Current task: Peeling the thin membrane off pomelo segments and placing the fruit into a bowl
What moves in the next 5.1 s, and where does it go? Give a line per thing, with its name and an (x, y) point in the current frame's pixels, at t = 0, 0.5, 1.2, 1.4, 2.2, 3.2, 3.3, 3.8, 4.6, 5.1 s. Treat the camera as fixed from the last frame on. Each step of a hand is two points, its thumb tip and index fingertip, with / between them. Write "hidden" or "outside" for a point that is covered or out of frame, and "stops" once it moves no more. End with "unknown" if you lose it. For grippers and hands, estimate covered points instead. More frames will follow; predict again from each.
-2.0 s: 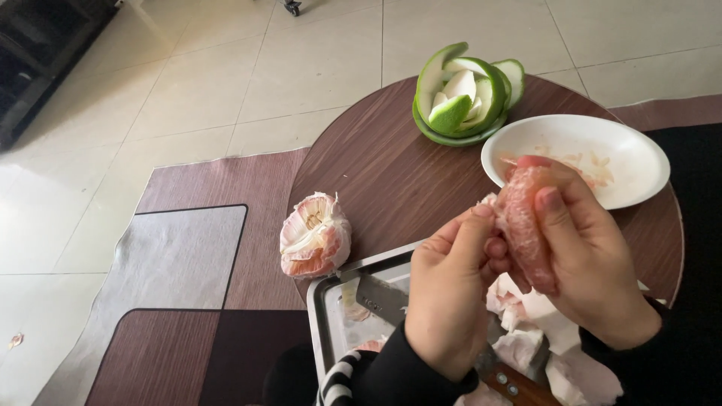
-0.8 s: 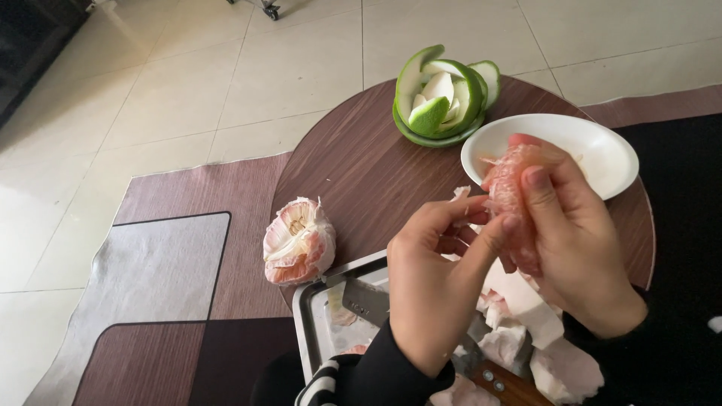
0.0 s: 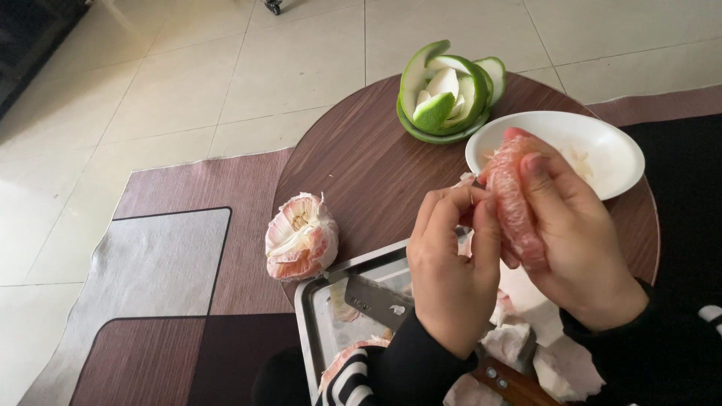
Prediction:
peeled pink pomelo segment: (514, 203) (538, 191) (530, 199) (532, 203) (526, 244) (516, 251) (519, 234) (545, 217) (629, 119) (526, 156)
left hand: (482, 205)/(487, 205) (477, 225)/(485, 216) (471, 352)/(444, 353) (459, 349)/(452, 342) (480, 228)/(514, 237) (471, 228)/(488, 231) (477, 240)/(485, 240) (474, 300)/(448, 300) (480, 301)/(482, 282) (500, 163)/(514, 137)
right hand: (535, 159)/(506, 139) (541, 143)/(506, 156) (528, 155)/(495, 172) (526, 155)/(483, 183) (509, 179)/(474, 187) (488, 200)/(486, 225) (496, 191)/(475, 209) (531, 179)/(495, 204) (615, 82)/(591, 106) (502, 136)/(495, 146)

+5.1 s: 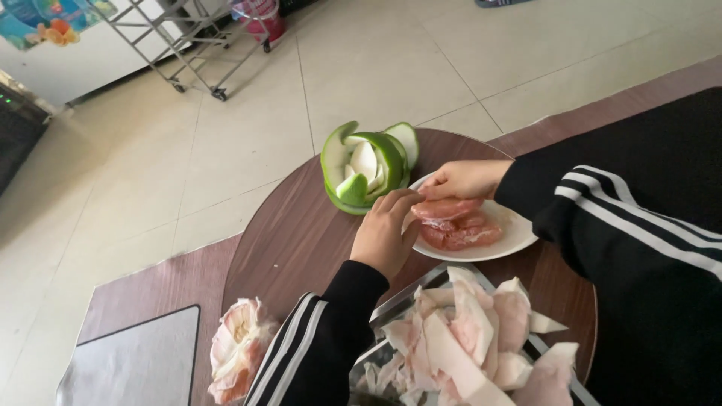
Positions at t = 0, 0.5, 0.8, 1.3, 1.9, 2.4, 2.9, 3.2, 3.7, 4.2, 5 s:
left hand: (417, 227)/(422, 201) (421, 232)/(428, 205) (394, 266)/(406, 233) outside outside outside outside outside outside outside outside
right hand: (417, 197)/(417, 205) (430, 193)/(430, 197) (448, 171)/(440, 171) (447, 360)/(419, 302) outside outside outside outside outside (454, 199)/(458, 202) outside

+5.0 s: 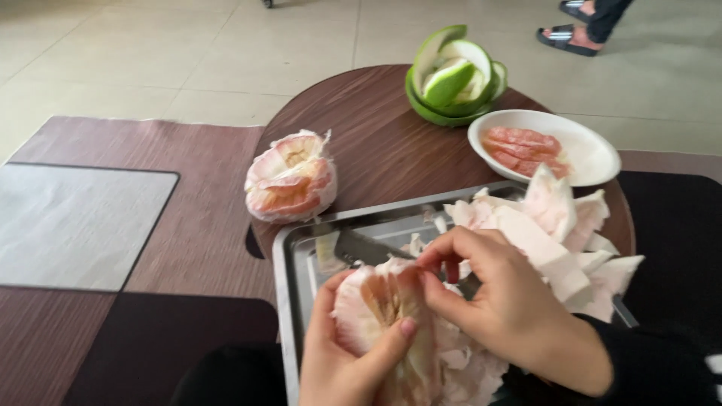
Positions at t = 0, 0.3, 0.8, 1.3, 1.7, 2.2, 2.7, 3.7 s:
pomelo wedge with membrane and seeds: (384, 327) (373, 319) (345, 313) (400, 249) (502, 142) (500, 142) stops
left hand: (410, 327)/(367, 277) (390, 330)/(351, 283) (319, 345)/(295, 339) (389, 212)/(408, 220) (496, 110)/(508, 130) (496, 115)/(506, 133) (495, 119)/(502, 137) (491, 122)/(496, 138)
right hand: (421, 283)/(423, 273) (450, 266)/(443, 261) (576, 138)/(573, 131) (529, 179)/(508, 118) (521, 169)/(504, 120) (514, 166)/(506, 139) (514, 160)/(502, 138) (520, 150)/(506, 137)

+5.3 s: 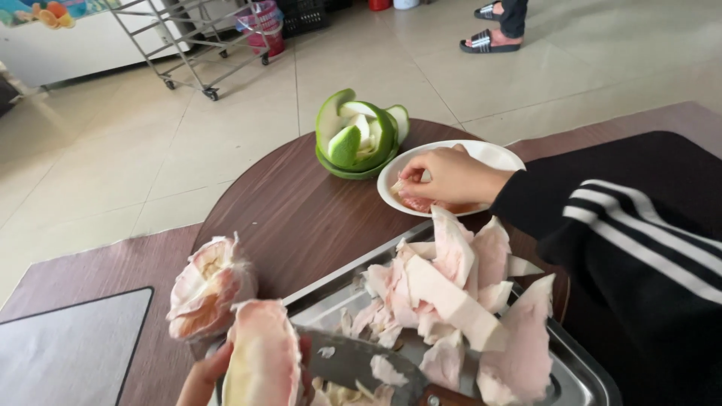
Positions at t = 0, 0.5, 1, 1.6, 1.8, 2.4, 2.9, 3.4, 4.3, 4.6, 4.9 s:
thin pale pomelo membrane: hidden hidden hidden hidden hidden outside (411, 373) outside (360, 365) (354, 347) (354, 347)
right hand: (401, 188)/(405, 179) (397, 185)/(400, 190) (414, 375)/(397, 353) outside outside outside (394, 377)/(401, 357) outside outside/(336, 374) outside outside

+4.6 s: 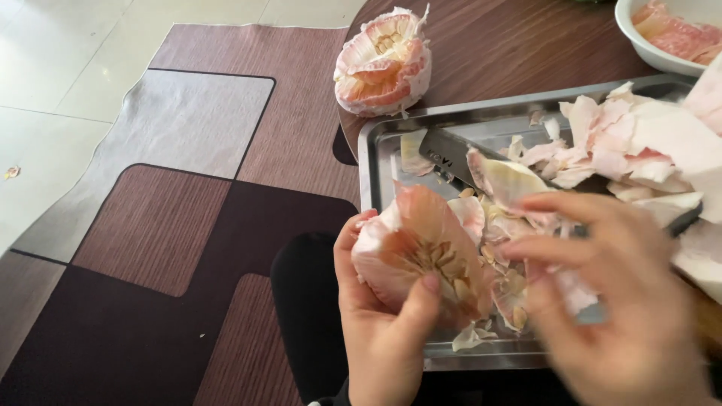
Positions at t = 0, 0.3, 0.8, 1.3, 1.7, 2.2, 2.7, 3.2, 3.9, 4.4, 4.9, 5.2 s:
pomelo wedge with membrane and seeds: (422, 257) (425, 254) (431, 248) (433, 245) (432, 245) (434, 244) (442, 245) (433, 243) (432, 241) (426, 239) stops
left hand: (431, 277)/(373, 221) (455, 283)/(396, 227) (464, 276)/(404, 226) (468, 269)/(407, 222) (469, 268)/(404, 221) (459, 267)/(398, 221) (465, 267)/(404, 220) (457, 265)/(399, 222) (457, 264)/(393, 221) (449, 263)/(382, 221) stops
right hand: (534, 261)/(510, 244) (513, 265)/(473, 253) (510, 256)/(478, 244) (517, 255)/(482, 247) (518, 255)/(481, 247) (510, 262)/(475, 248) (511, 261)/(483, 254) (524, 264)/(490, 258) (521, 268)/(480, 265) (526, 261)/(482, 249) (508, 265)/(461, 248) (511, 264)/(478, 256)

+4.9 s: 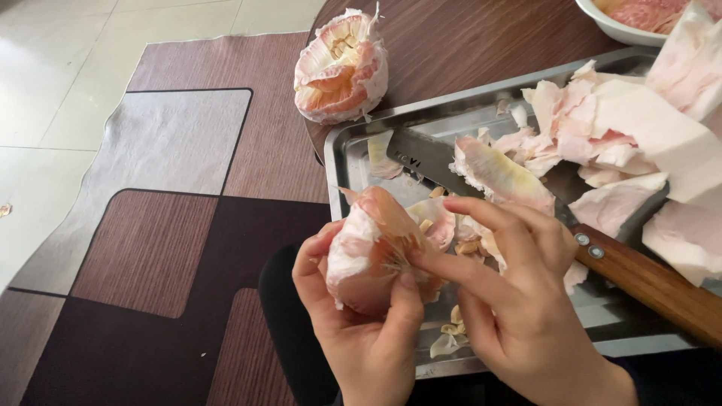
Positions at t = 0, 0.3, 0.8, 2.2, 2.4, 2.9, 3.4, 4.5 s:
pomelo wedge with membrane and seeds: (381, 251) (376, 251) (359, 250) (386, 264) (387, 266) (378, 258) (388, 265) (512, 210)
left hand: (409, 272)/(335, 239) (405, 273)/(331, 237) (359, 270)/(325, 226) (374, 282)/(361, 226) (384, 286)/(363, 231) (369, 274)/(354, 226) (393, 280)/(366, 226) (562, 235)/(463, 165)
right hand: (468, 270)/(417, 258) (471, 269)/(436, 264) (507, 271)/(486, 260) (471, 323)/(469, 253) (473, 305)/(465, 280) unknown

